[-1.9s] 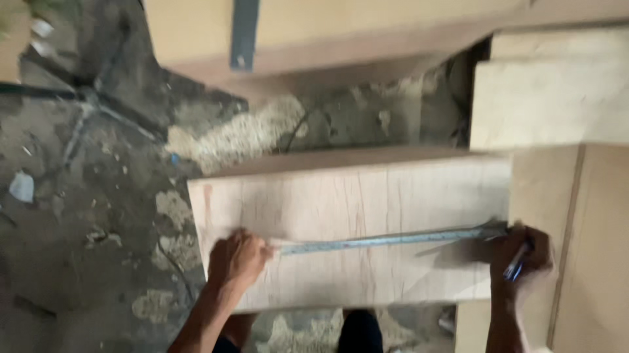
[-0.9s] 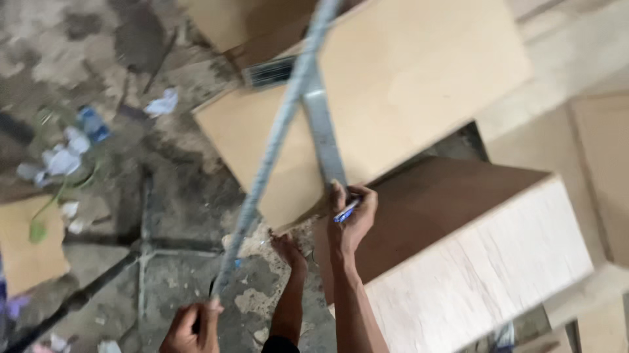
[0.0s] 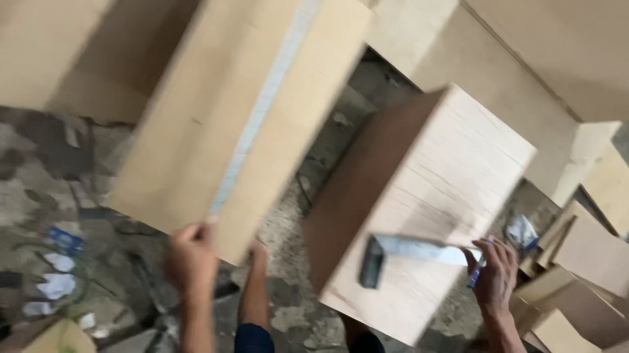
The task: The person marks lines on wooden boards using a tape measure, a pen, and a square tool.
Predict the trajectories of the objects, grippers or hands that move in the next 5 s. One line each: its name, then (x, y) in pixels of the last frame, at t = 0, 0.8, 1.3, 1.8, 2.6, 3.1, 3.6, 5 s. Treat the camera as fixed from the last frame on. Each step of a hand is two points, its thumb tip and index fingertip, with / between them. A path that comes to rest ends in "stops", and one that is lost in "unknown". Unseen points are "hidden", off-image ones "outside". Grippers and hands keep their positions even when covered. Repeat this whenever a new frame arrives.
steel tape measure: (261, 106) (268, 83) (268, 90) (251, 89) (260, 113) (259, 114) (259, 115) (262, 106)
blue ballpoint pen: (479, 267) (408, 220) outside outside (265, 71) (262, 74) (261, 75) (243, 57)
metal try square with black handle: (408, 248) (395, 246) hidden hidden hidden hidden hidden hidden
left hand: (210, 224)/(207, 237) (218, 180)/(214, 192) (220, 180)/(219, 195) (211, 184)/(215, 199) (228, 182)/(215, 207) (227, 178)/(214, 206) stops
right hand: (460, 252)/(471, 246) (392, 204)/(418, 193) outside outside (249, 101)/(256, 97) (248, 103)/(254, 100) (247, 105)/(253, 103) (235, 91)/(238, 89)

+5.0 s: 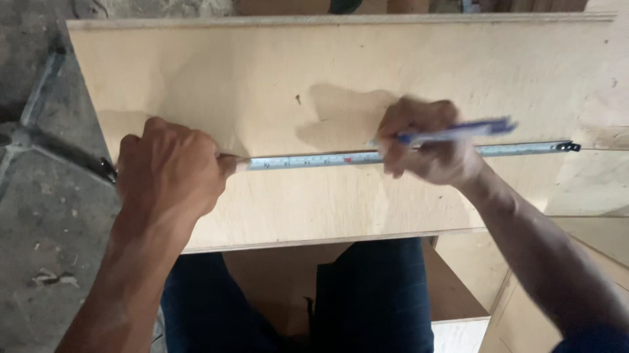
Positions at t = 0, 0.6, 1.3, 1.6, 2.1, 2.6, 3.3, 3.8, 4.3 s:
steel tape measure: (369, 157) (375, 169) outside outside outside outside outside outside outside
blue ballpoint pen: (447, 133) (570, 188) outside outside outside outside outside outside outside
left hand: (240, 167)/(204, 177) (239, 177)/(210, 185) outside outside outside outside outside outside outside
right hand: (383, 139)/(390, 144) (559, 152)/(569, 150) outside outside unknown

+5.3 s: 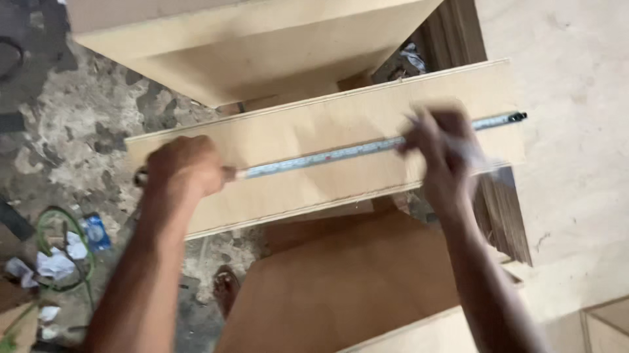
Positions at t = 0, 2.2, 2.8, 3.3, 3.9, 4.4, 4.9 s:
steel tape measure: (359, 150) outside outside outside outside outside outside
blue ballpoint pen: (467, 151) hidden outside outside outside stops
left hand: (225, 178)/(211, 179) outside/(177, 3) outside outside outside outside outside

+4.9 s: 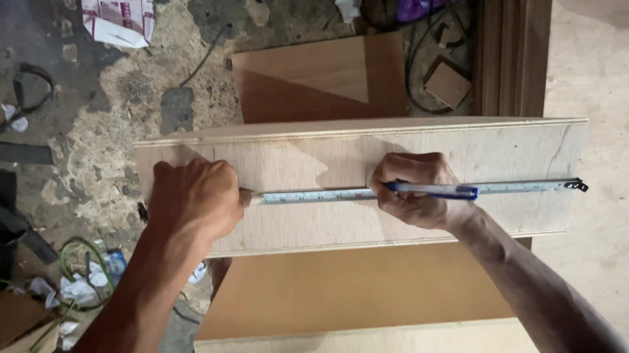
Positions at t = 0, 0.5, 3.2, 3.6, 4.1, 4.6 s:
steel tape measure: (366, 194) (407, 193) outside outside outside outside
blue ballpoint pen: (426, 189) (528, 304) outside outside outside outside
left hand: (245, 196)/(222, 212) (248, 195)/(225, 187) outside outside outside outside
right hand: (368, 186)/(385, 196) (500, 240)/(479, 240) outside outside outside outside

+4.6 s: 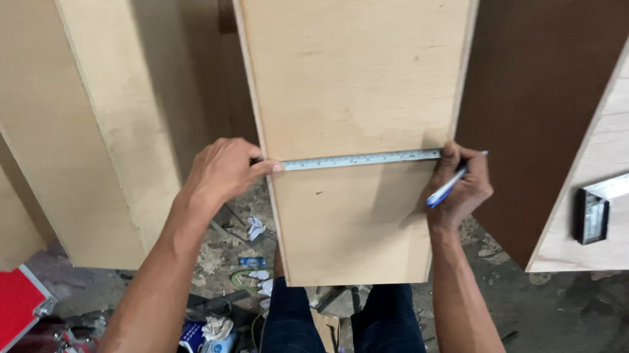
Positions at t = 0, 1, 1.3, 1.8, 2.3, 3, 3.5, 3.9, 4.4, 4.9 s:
blue ballpoint pen: (452, 182) (455, 182) (464, 185) (475, 216) (413, 165) (411, 167) (406, 167) stops
left hand: (279, 173)/(256, 188) (273, 166)/(264, 179) (271, 163)/(262, 182) (283, 167)/(255, 185) (278, 169)/(267, 169) (279, 168)/(263, 180) (278, 168)/(266, 176) (279, 167)/(264, 182) (279, 168)/(263, 178) (278, 167)/(264, 176)
right hand: (453, 146)/(452, 156) (453, 147)/(455, 156) (462, 146)/(458, 153) (494, 201)/(437, 165) (361, 170)/(369, 163) (359, 162)/(369, 163) stops

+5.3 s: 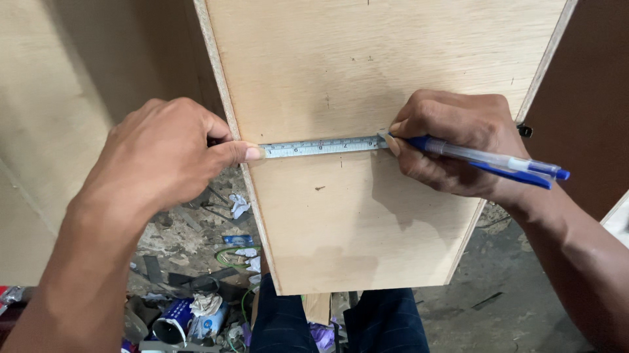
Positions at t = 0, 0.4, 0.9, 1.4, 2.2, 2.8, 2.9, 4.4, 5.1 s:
steel tape measure: (370, 143) (369, 143) (369, 142) (371, 142) (382, 138) (385, 139) (383, 137) (385, 143) (309, 303)
blue ballpoint pen: (478, 157) (476, 158) (479, 154) (479, 153) (621, 284) (537, 174) (539, 176) (547, 181) (386, 337)
left hand: (258, 154)/(236, 180) (260, 154)/(243, 165) (259, 154)/(243, 172) (261, 155)/(235, 181) (264, 152)/(196, 177) (265, 152)/(228, 185) (264, 153)/(229, 182) (257, 157)/(215, 181) (274, 307)/(253, 328)
right hand: (387, 148)/(405, 151) (387, 151)/(407, 153) (386, 147)/(405, 149) (390, 143)/(408, 148) outside/(619, 107) (530, 125)/(534, 125) (535, 127)/(534, 129) (563, 137)/(547, 135) (367, 298)/(368, 297)

